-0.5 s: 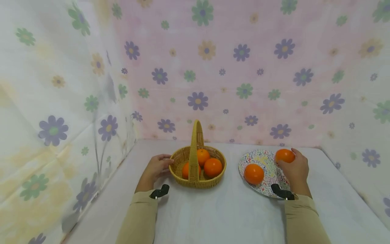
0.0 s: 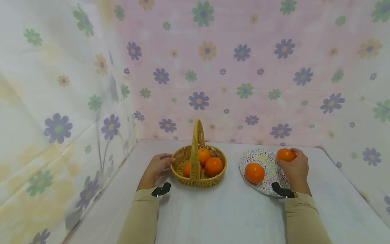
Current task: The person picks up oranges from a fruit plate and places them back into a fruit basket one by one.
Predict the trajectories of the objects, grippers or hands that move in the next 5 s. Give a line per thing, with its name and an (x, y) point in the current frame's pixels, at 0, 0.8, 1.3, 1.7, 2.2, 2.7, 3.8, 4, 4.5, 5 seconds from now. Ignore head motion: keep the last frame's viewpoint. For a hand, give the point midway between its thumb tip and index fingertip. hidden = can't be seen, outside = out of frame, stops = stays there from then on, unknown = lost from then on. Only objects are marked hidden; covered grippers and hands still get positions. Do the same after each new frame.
orange with a yellowish top: (286, 157) (285, 155) (283, 149) (284, 146) (277, 144) (271, 142) (246, 143) (241, 144) (231, 148) (221, 154)
right hand: (283, 155) (283, 154) (283, 148) (282, 143) (275, 141) (268, 139) (243, 141) (238, 143) (227, 147) (217, 153)

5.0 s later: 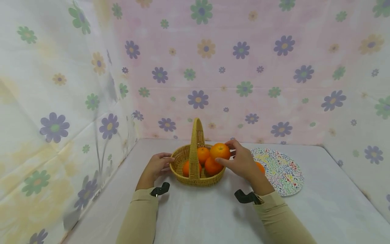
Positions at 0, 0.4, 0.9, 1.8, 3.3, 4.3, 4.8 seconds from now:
orange with a yellowish top: (220, 153) (213, 159) (210, 161) (206, 167) (204, 171) stops
right hand: (216, 152) (209, 158) (205, 161) (201, 167) (208, 169) (244, 170) (246, 171)

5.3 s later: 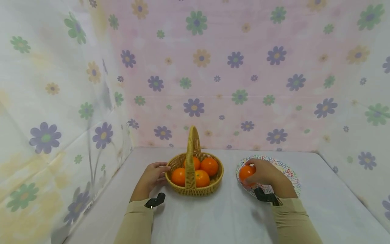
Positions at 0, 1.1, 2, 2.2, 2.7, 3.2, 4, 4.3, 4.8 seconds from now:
deep-colored orange: (247, 175) (244, 170) (238, 165) (238, 164) (235, 162) (232, 159) (219, 164) (216, 166) (214, 167)
right hand: (240, 175) (236, 170) (232, 164) (231, 163) (229, 160) (225, 157) (211, 164) (209, 165) (207, 165)

